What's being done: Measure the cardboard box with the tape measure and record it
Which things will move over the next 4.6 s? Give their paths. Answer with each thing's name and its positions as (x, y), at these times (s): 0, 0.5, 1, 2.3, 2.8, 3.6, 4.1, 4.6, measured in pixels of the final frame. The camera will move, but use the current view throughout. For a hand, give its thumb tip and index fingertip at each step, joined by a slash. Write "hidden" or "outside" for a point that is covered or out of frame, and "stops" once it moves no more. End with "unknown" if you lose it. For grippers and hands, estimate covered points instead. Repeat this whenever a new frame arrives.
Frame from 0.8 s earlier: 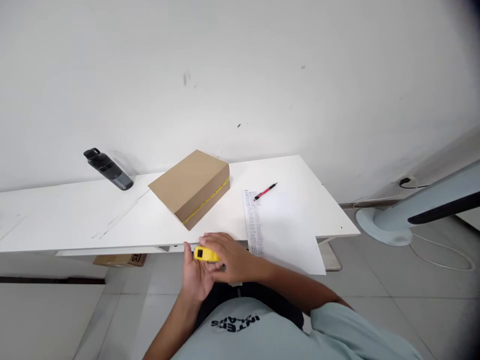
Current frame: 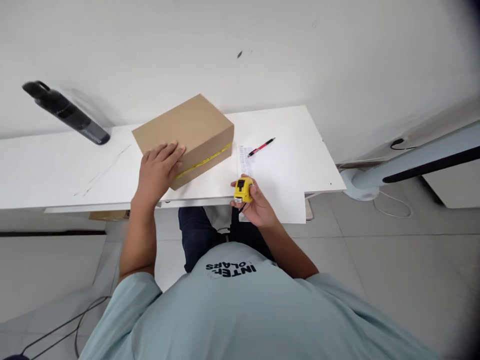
brown cardboard box with yellow tape: (187, 138) (181, 154) (181, 154) (181, 154) (181, 154) (181, 154) (181, 154) (186, 157)
yellow tape measure: (242, 190) (228, 184) (262, 157) (247, 155) (244, 155) (240, 182) (260, 191) (272, 187)
left hand: (178, 167)/(184, 152) (219, 206)/(226, 200) (118, 164)/(120, 158) (137, 163)/(137, 169) (137, 162)/(135, 167) (198, 202)/(189, 210) (229, 192)/(226, 187) (210, 187)/(207, 164)
right hand: (251, 190)/(242, 182) (231, 188)/(230, 168) (253, 166)/(267, 146) (240, 164)/(251, 141) (237, 165)/(248, 142) (235, 195)/(244, 166) (263, 198)/(258, 171) (276, 193)/(271, 175)

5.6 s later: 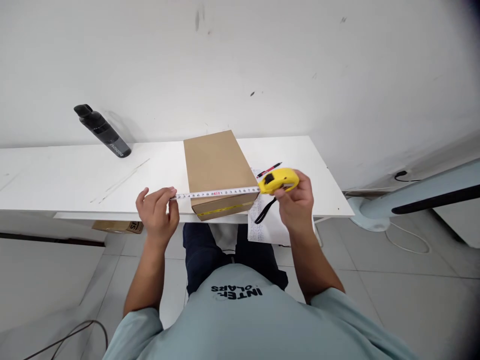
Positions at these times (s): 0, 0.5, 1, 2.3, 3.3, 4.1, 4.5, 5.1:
brown cardboard box with yellow tape: (217, 175) (217, 175) (217, 175) (220, 167) (213, 135) stops
yellow tape measure: (279, 181) (274, 175) (274, 176) (249, 213) (263, 188) (278, 170) (267, 177) (272, 218)
left hand: (173, 201)/(178, 191) (185, 207)/(197, 190) (196, 206)/(197, 193) (215, 211)/(212, 174) (190, 188)/(192, 183) (204, 198)/(199, 188) (202, 202)/(201, 200) (266, 242)/(261, 226)
right hand: (271, 191)/(282, 173) (272, 181)/(282, 160) (272, 181)/(281, 161) (252, 215)/(244, 210) (264, 197)/(265, 182) (275, 179)/(280, 156) (266, 187)/(271, 166) (274, 228)/(268, 207)

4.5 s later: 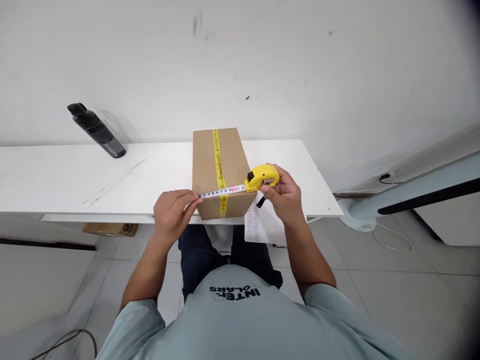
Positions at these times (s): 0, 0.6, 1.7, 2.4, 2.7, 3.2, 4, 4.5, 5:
yellow tape measure: (263, 178) (268, 217) (239, 179) stops
red and black pen: (270, 170) (270, 170) (279, 178) stops
left hand: (200, 202)/(199, 200) (262, 242)/(257, 225) (246, 183)/(239, 172) stops
right hand: (262, 187)/(266, 167) (270, 227)/(263, 207) (265, 170)/(263, 175) (259, 175)/(269, 185) stops

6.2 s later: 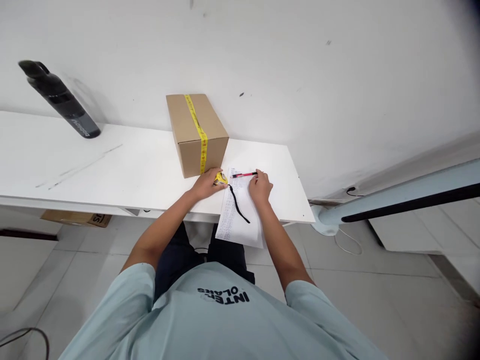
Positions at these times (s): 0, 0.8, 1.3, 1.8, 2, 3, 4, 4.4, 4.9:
brown cardboard box with yellow tape: (197, 133) (197, 133) (195, 140) (208, 142) (206, 145) (194, 150) (200, 168) stops
yellow tape measure: (221, 178) (239, 199) (241, 173) (250, 167) (234, 169) (231, 181) (229, 218) (256, 176) (250, 174)
red and black pen: (245, 175) (241, 157) stops
left hand: (227, 187)/(223, 172) (219, 180)/(226, 156) (206, 159)/(208, 140) (204, 178)/(209, 158) (208, 170)/(210, 152) (176, 169)/(168, 146) (187, 226)/(195, 220) (143, 175)/(149, 168) (164, 191)/(173, 179)
right hand: (256, 178)/(254, 170) (234, 199)/(232, 203) (237, 171)/(239, 178) (261, 163)/(244, 177) (249, 165)/(231, 180) (238, 179)/(225, 174) (218, 232)/(228, 207) (245, 181)/(256, 168) (239, 183)/(248, 166)

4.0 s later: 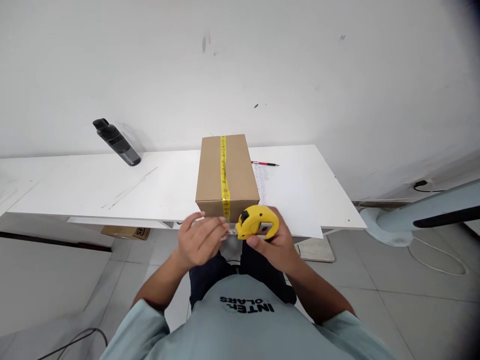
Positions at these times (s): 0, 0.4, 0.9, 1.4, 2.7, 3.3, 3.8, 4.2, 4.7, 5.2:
brown cardboard box with yellow tape: (226, 178) (226, 178) (226, 178) (226, 178) (226, 178) (226, 178) (213, 180) (204, 183) stops
yellow tape measure: (257, 223) (281, 180) (274, 179) (279, 179) (296, 218) (276, 232) (287, 230) (257, 223) (259, 190) (269, 164)
left hand: (218, 232)/(225, 226) (177, 189)/(182, 184) (196, 202)/(202, 191) (195, 199)/(200, 191) (217, 234)/(223, 232) (271, 228)/(272, 211) (205, 209)/(217, 198) (212, 232)/(214, 220) (156, 211)/(154, 206) (154, 206)/(158, 195)
right hand: (248, 237)/(255, 213) (270, 187)/(281, 172) (264, 189)/(271, 171) (269, 189)/(276, 172) (287, 227)/(288, 208) (275, 237)/(273, 227) (283, 231)/(281, 225) (253, 229)/(253, 218) (259, 195)/(265, 190) (269, 167)/(273, 158)

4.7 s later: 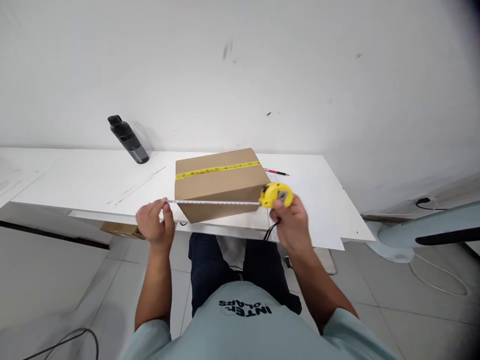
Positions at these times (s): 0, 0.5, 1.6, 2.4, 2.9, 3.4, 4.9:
yellow tape measure: (276, 195) (286, 170) (286, 173) (288, 188) (263, 217) (283, 228) (271, 230)
left hand: (169, 209)/(167, 204) (168, 204)/(171, 193) (179, 202)/(177, 188) (213, 219)/(214, 216) (191, 221)/(173, 206) (181, 225)/(175, 207) (270, 265)/(265, 231)
right hand: (275, 200)/(280, 195) (286, 173)/(288, 164) (284, 177)/(286, 167) (282, 193)/(284, 180) (266, 212)/(267, 199) (281, 219)/(266, 197) (279, 231)/(258, 215)

